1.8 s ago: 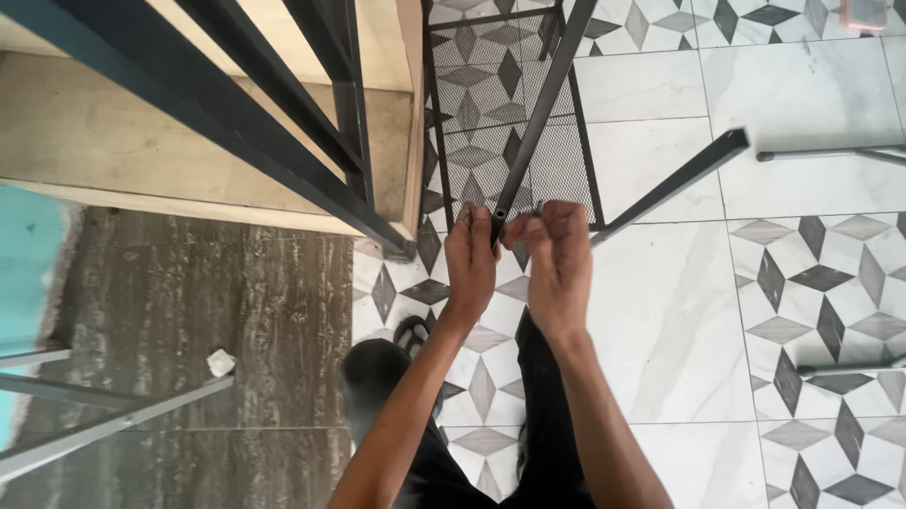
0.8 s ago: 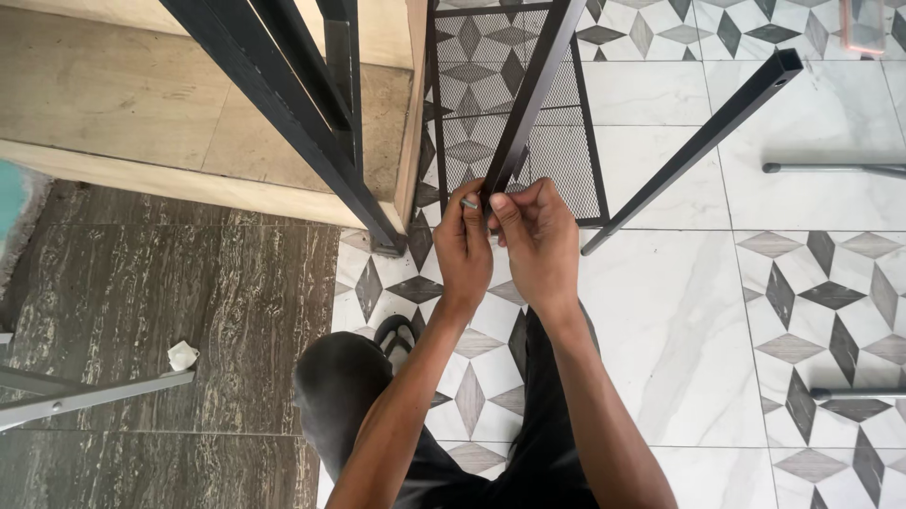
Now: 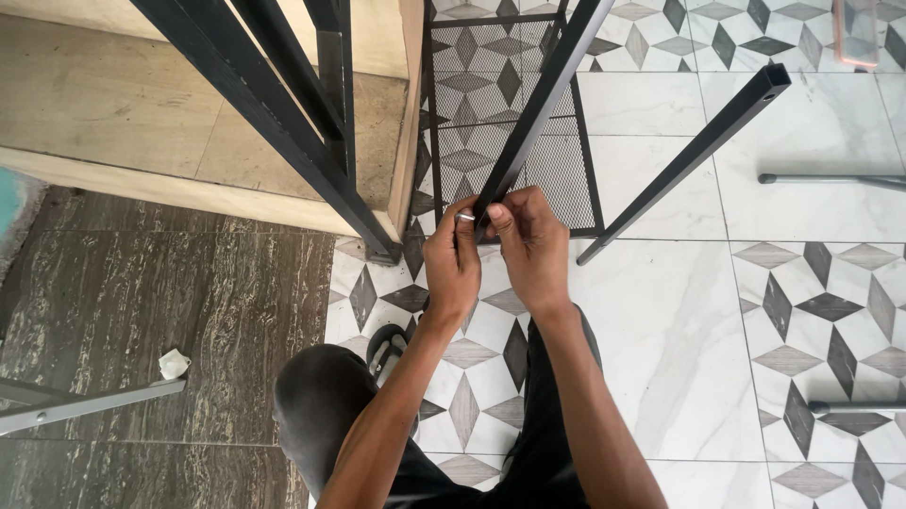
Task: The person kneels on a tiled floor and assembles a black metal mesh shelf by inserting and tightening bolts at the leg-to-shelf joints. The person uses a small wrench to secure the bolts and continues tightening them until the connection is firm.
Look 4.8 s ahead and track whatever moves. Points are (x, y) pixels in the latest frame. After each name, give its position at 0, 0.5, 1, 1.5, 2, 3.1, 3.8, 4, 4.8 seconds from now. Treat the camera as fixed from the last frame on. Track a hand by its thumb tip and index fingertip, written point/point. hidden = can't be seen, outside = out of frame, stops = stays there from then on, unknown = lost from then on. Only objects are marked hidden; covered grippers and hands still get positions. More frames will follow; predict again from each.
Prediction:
black square metal leg tube: (542, 103) (529, 109) (530, 101) (529, 91) (548, 94) (534, 92) (558, 93) (567, 91) (557, 96)
small metal bolt: hidden hidden (511, 220) (503, 220) (495, 220) (493, 219) (497, 217) (499, 215) (492, 231)
right hand: (492, 205)/(501, 214) (488, 214)/(496, 212) (503, 207)/(502, 214) (487, 216)/(493, 209) (506, 212)/(506, 217) (502, 209)/(503, 212) (504, 223)/(506, 214) (513, 215)/(506, 215) (516, 217)/(511, 216)

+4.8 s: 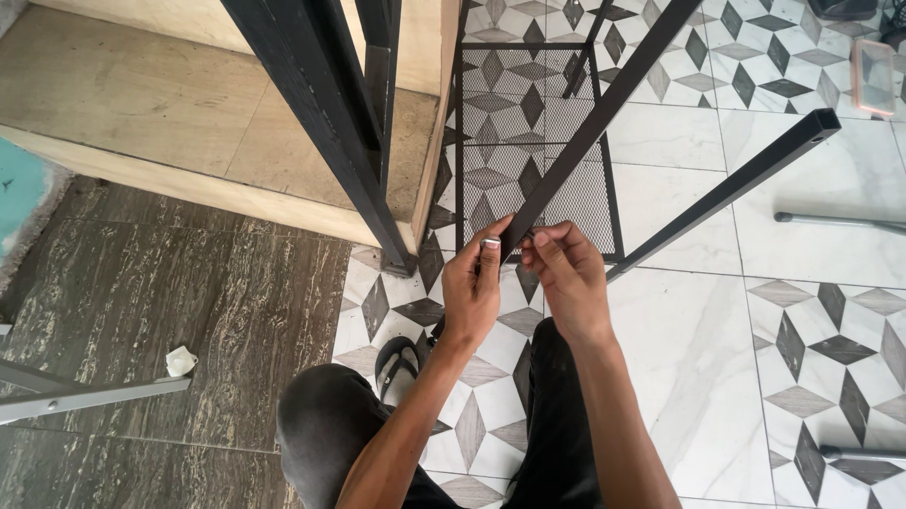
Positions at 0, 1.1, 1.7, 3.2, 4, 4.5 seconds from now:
black square metal leg tube: (595, 124) (562, 166) (594, 179) (612, 188) (616, 178) (624, 184)
black metal mesh shelf frame: (538, 147) (538, 147) (522, 138) (531, 146) stops
small silver hex wrench: (491, 242) (434, 260) (464, 237) (483, 253) (484, 249) (489, 248)
left hand: (496, 238)/(509, 217) (442, 246)/(440, 261) (481, 239)/(466, 250) (497, 251)/(488, 269) (499, 247)/(492, 267) (503, 245)/(504, 257)
right hand: (545, 238)/(540, 237) (484, 271)/(493, 239) (495, 271)/(497, 245) (507, 277)/(505, 257) (512, 277)/(509, 254) (512, 276)/(510, 252)

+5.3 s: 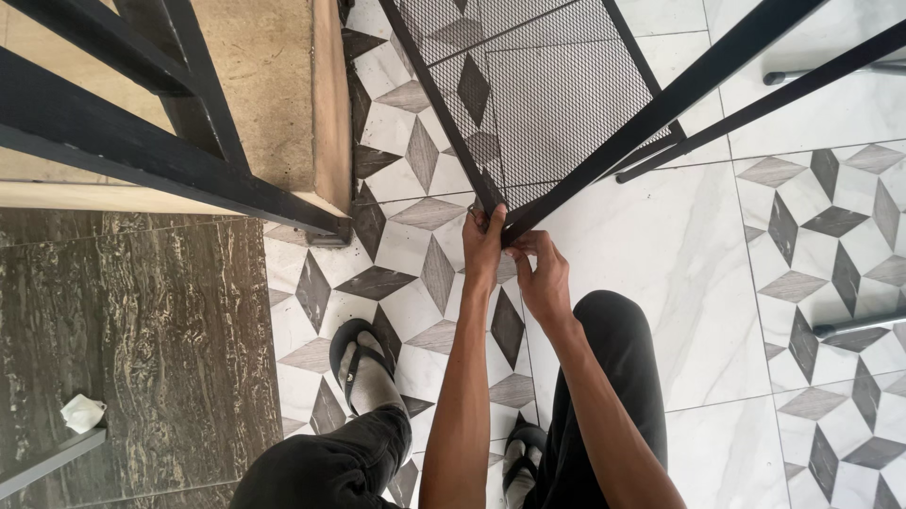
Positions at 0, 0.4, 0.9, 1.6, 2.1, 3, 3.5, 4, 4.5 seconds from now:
black square metal leg tube: (651, 119) (643, 119) (629, 122) (632, 112) (611, 114) (583, 124) (583, 127) (578, 121) (572, 116)
small silver hex wrench: (471, 209) (472, 209) (470, 212) (492, 244) (511, 271) (511, 263) (511, 259) stops
left hand: (501, 207)/(497, 217) (501, 208)/(491, 222) (496, 207)/(485, 224) (494, 220)/(480, 214) (491, 206)/(489, 201) stops
right hand: (515, 249)/(520, 238) (512, 252)/(515, 255) (511, 248)/(498, 256) (466, 222)/(468, 207) (530, 272)/(528, 274) (513, 271)/(519, 270) (514, 268)/(518, 268) (513, 262)/(506, 262) (510, 262)/(509, 270)

